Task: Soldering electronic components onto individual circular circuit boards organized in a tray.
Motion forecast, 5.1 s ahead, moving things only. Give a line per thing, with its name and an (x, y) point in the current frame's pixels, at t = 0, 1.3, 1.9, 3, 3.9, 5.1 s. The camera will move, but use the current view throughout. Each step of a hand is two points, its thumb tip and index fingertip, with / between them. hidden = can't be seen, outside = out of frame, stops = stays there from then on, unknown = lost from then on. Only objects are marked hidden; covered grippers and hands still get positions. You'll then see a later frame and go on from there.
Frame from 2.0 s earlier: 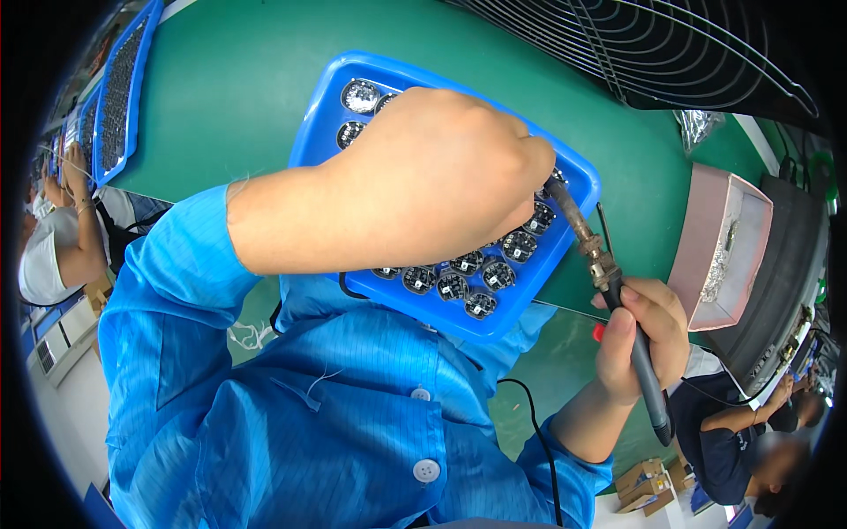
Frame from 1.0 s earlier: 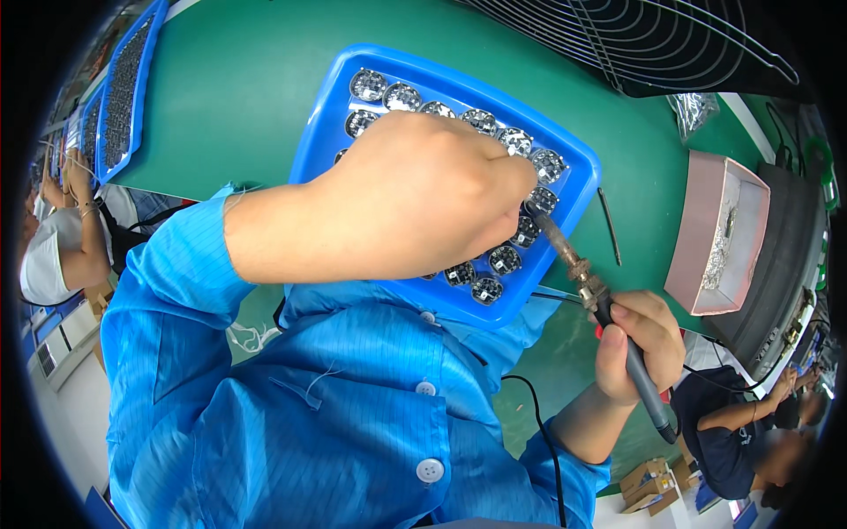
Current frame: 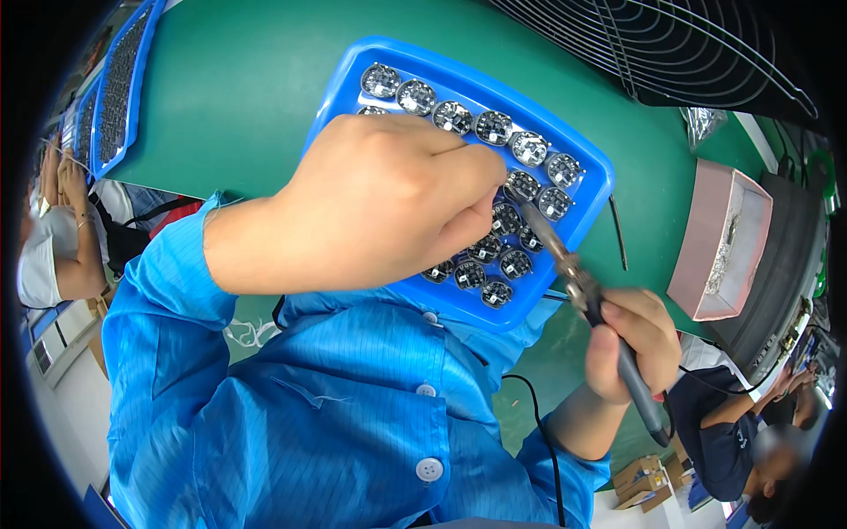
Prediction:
soldering iron with gray handle: (588, 299) (601, 280) (564, 264) (577, 263) (582, 271) (691, 318)
left hand: (467, 190)/(484, 181) (467, 187)/(473, 175) (435, 169)/(441, 159) (426, 175)/(437, 164) (416, 172)/(431, 164) (434, 152)/(441, 134)
right hand: (590, 329)/(617, 312) (610, 309)/(623, 291) (568, 292)/(594, 275) (587, 291)/(609, 274) (593, 302)/(617, 281) (691, 368)/(700, 343)

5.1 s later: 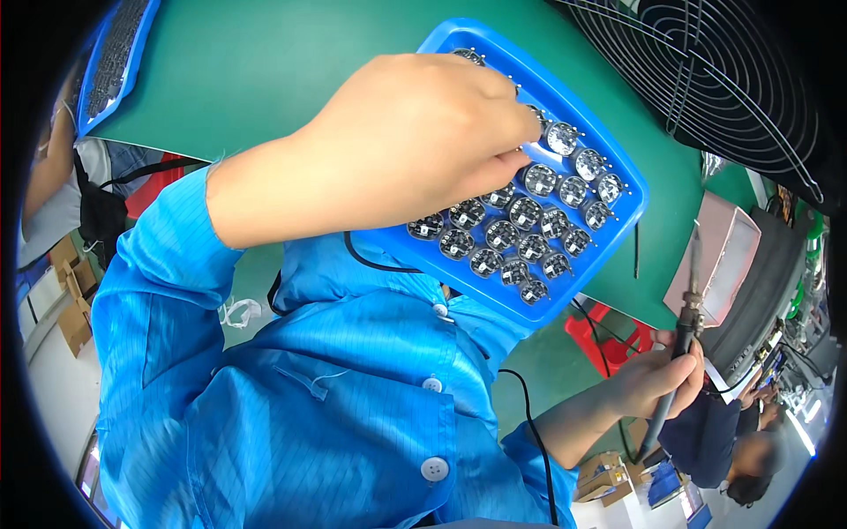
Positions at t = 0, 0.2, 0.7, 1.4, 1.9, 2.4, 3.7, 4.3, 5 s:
soldering iron with gray handle: (688, 324) (685, 349) (664, 321) (579, 268) (581, 266) (594, 262) (578, 233) (537, 203) (539, 209)
thin solder wire: (525, 151) (537, 159) (476, 118) (481, 144) (485, 144) (490, 143) (455, 109) (421, 83) (417, 86)
left hand: (505, 149)/(518, 134) (508, 155)/(522, 140) (453, 122)/(472, 103) (449, 144)/(451, 129) (458, 152)/(471, 144) (444, 136)/(467, 127) (406, 115)/(431, 100) (378, 96)/(402, 80) (376, 99)/(394, 81)
right hand: (688, 367)/(694, 346) (689, 366)/(685, 356) (669, 366)/(680, 340) (575, 287)/(602, 279) (582, 283)/(605, 275) (599, 288)/(619, 276) (576, 262)/(604, 244) (533, 237)/(569, 219) (537, 240)/(573, 227)

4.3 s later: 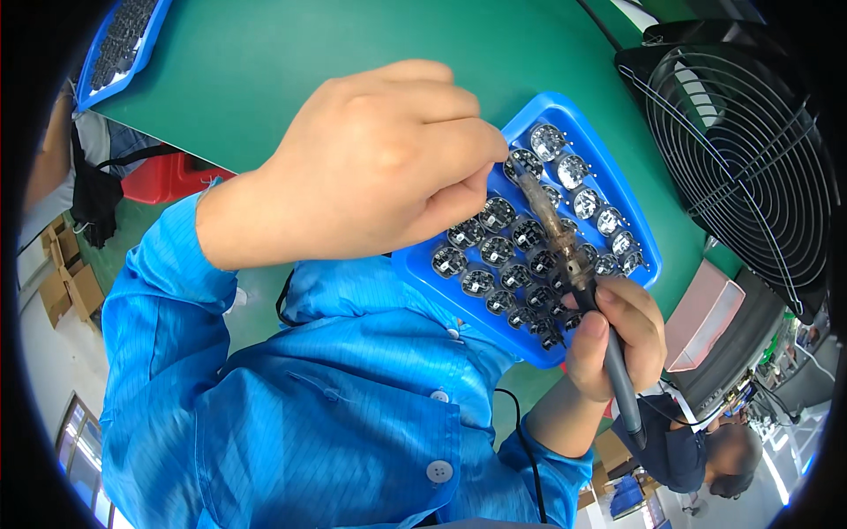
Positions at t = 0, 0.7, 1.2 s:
right hand: (575, 309)/(603, 296) (578, 315)/(605, 304) (571, 326)/(592, 312)

